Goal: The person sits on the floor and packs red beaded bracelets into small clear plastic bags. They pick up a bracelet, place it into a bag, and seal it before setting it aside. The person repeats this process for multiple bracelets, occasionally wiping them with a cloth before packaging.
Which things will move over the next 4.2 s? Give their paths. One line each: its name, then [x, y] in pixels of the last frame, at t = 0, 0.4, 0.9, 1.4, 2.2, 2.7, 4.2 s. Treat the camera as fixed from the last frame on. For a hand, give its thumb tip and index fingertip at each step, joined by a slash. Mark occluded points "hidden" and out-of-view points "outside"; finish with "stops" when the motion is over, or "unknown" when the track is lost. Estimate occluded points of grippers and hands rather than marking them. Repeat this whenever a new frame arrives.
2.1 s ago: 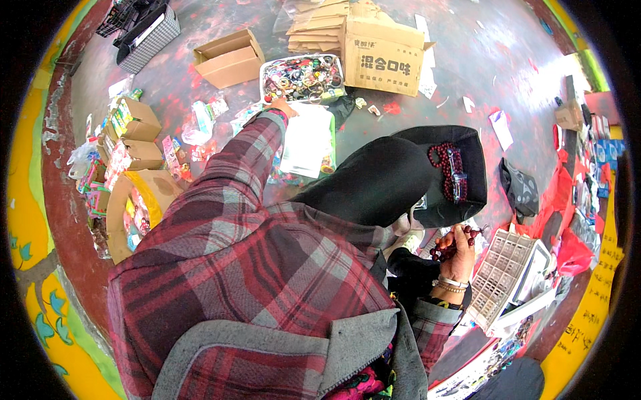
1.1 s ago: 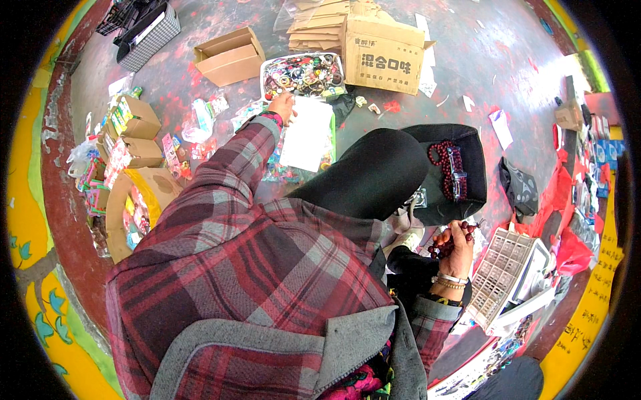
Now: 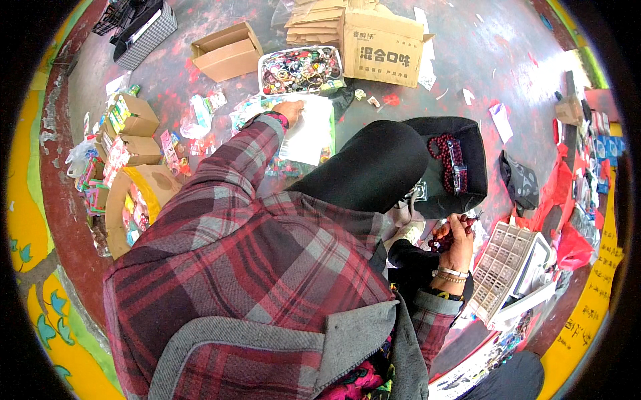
dark red beaded bracelet: [448, 236] [447, 235] [448, 236] [475, 233] [495, 245] [502, 243] [493, 240]
small clear plastic bag: hidden [304, 126] [307, 109] [443, 52] [501, 202] [486, 219] [471, 221]
left hand: [298, 110]/[300, 107] [298, 105]/[298, 104] [296, 91]/[299, 90] [432, 65]/[442, 77] [488, 183]/[500, 178] [470, 228]/[499, 202] [469, 209]/[466, 209]
right hand: [454, 216]/[451, 218] [453, 216]/[450, 218] [452, 216]/[449, 215] [488, 219]/[486, 218] [513, 233]/[506, 236] [499, 232]/[498, 233] [485, 230]/[487, 230]

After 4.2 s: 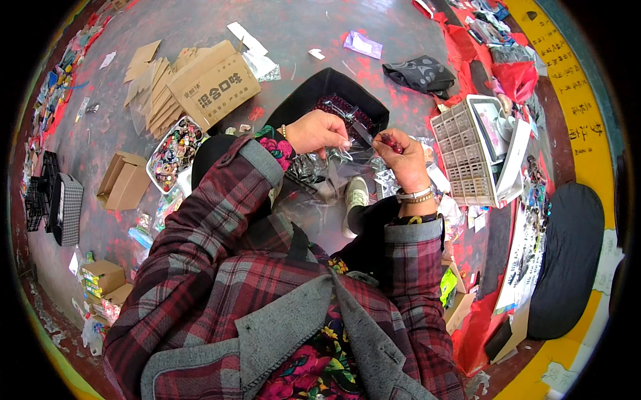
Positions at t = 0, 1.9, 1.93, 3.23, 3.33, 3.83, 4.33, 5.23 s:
dark red beaded bracelet: [391, 145] [378, 148] [377, 148] [380, 148] [377, 150] [377, 149] [379, 147] [361, 161]
small clear plastic bag: [356, 150] [330, 115] [329, 115] [343, 156] [343, 156] [343, 157] [345, 158] [347, 162]
left hand: [345, 143]/[345, 145] [350, 132]/[351, 128] [353, 136]/[352, 131] [343, 138]/[350, 129] [341, 137]/[350, 132] [338, 137]/[344, 134] [336, 141]/[344, 138] [336, 150]/[334, 148]
right hand: [374, 145]/[377, 143] [378, 122]/[376, 130] [379, 123]/[377, 130] [372, 150]/[372, 142] [370, 151]/[369, 142] [369, 151]/[369, 144] [370, 149]/[372, 141] [369, 163]/[369, 161]

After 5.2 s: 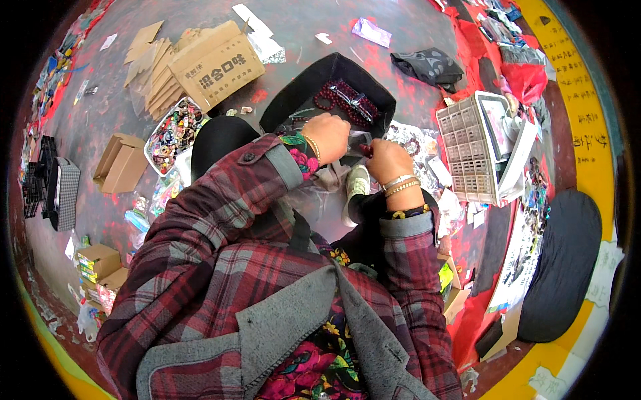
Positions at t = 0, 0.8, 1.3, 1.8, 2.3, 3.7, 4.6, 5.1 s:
dark red beaded bracelet: [367, 150] [375, 142] [377, 139] [379, 135] [363, 132] [387, 101] [368, 110] [366, 105]
small clear plastic bag: [353, 150] [373, 151] [376, 147] [378, 144] [359, 114] [372, 90] [364, 101] [365, 98]
left hand: [341, 137]/[340, 135] [361, 142]/[362, 141] [360, 129]/[364, 128] [365, 125]/[371, 128] [352, 98]/[363, 107] [338, 80]/[335, 66] [339, 101]/[350, 85] [342, 90]/[347, 87]
right hand: [374, 153]/[375, 150] [384, 142]/[379, 133] [393, 125]/[388, 117] [396, 125]/[392, 123] [436, 112]/[435, 106] [410, 133]/[409, 126] [397, 136]/[394, 130] [409, 131]/[401, 125]

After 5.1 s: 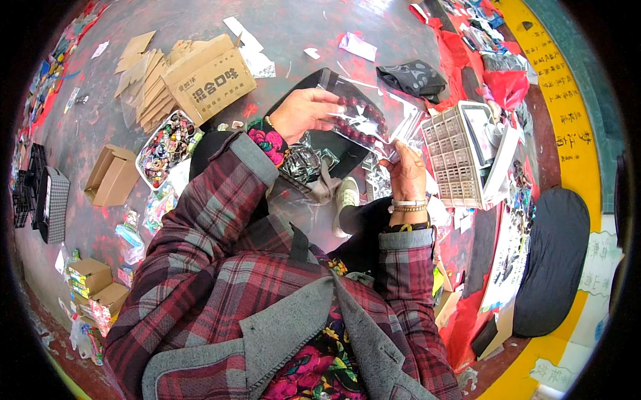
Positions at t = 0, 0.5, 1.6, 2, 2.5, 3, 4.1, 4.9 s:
dark red beaded bracelet: [360, 120] [361, 119] [361, 119] [364, 125] [362, 127] [365, 122] [344, 122] [350, 116]
small clear plastic bag: [359, 114] [361, 117] [361, 122] [364, 127] [358, 125] [363, 116] [338, 116] [357, 106]
left hand: [338, 106]/[342, 104] [336, 103]/[340, 98] [341, 105]/[342, 97] [346, 114]/[348, 109] [332, 96]/[339, 86] [323, 99]/[341, 111] [329, 96]/[342, 97] [348, 69]/[363, 74]
right hand: [399, 144]/[392, 138] [392, 151]/[392, 133] [384, 150]/[377, 138] [386, 150]/[381, 142] [384, 149]/[383, 147] [386, 137]/[388, 133] [355, 145]/[352, 142] [378, 149]/[363, 126]

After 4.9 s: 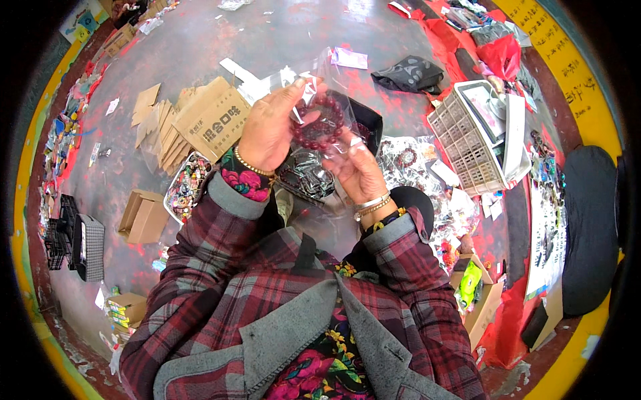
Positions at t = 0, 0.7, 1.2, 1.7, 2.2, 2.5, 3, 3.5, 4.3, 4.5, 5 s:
dark red beaded bracelet: [317, 122] [331, 172] [345, 152] [335, 144] [338, 148] [337, 148] [336, 147] [328, 147] stops
small clear plastic bag: [322, 112] [327, 149] [343, 141] [334, 133] [335, 134] [335, 134] [333, 133] [325, 134] [319, 131] [321, 130] [316, 135]
left hand: [296, 82]/[315, 82] [320, 119]/[336, 126] [319, 148]/[332, 146] [315, 147]/[327, 138] [314, 153]/[322, 147] [314, 153]/[321, 147] [316, 151]/[323, 144] [315, 153]/[324, 142] [313, 153]/[320, 142] [317, 156]/[322, 141] [321, 165]/[327, 147]
right hand: [355, 146]/[341, 129] [356, 142]/[353, 137] [372, 134]/[369, 130] [358, 144]/[353, 131] [361, 144]/[358, 136] [358, 149]/[357, 143] [360, 148]/[361, 145] [351, 153]/[351, 143] [348, 156]/[350, 150] stops

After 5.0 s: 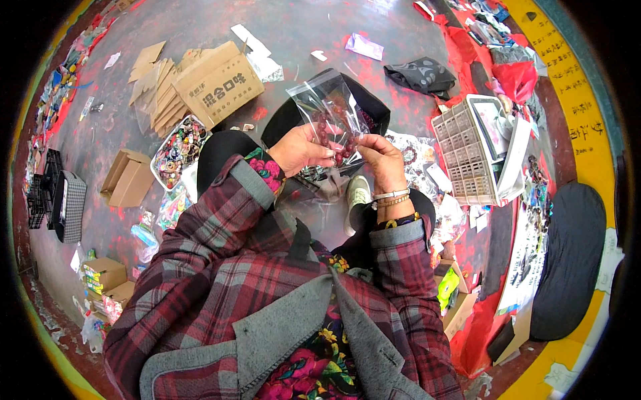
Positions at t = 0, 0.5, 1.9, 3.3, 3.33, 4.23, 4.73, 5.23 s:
dark red beaded bracelet: [337, 132] [337, 129] [339, 132] [357, 182] [357, 182] [367, 181] [362, 180] [352, 141]
small clear plastic bag: [330, 118] [333, 115] [341, 118] [353, 187] [354, 187] [361, 188] [357, 186] [352, 123]
left hand: [331, 150]/[339, 133] [333, 154]/[343, 134] [328, 157]/[339, 149] [334, 185]/[357, 182] [334, 185]/[357, 182] [334, 188]/[360, 180] [346, 186]/[358, 181] [335, 145]/[347, 142]
right hand: [359, 149]/[358, 141] [362, 145]/[361, 137] [365, 150]/[361, 145] [380, 171]/[381, 168] [378, 174]/[379, 169] [382, 170]/[375, 159] [380, 166]/[377, 157] [391, 147]/[381, 142]

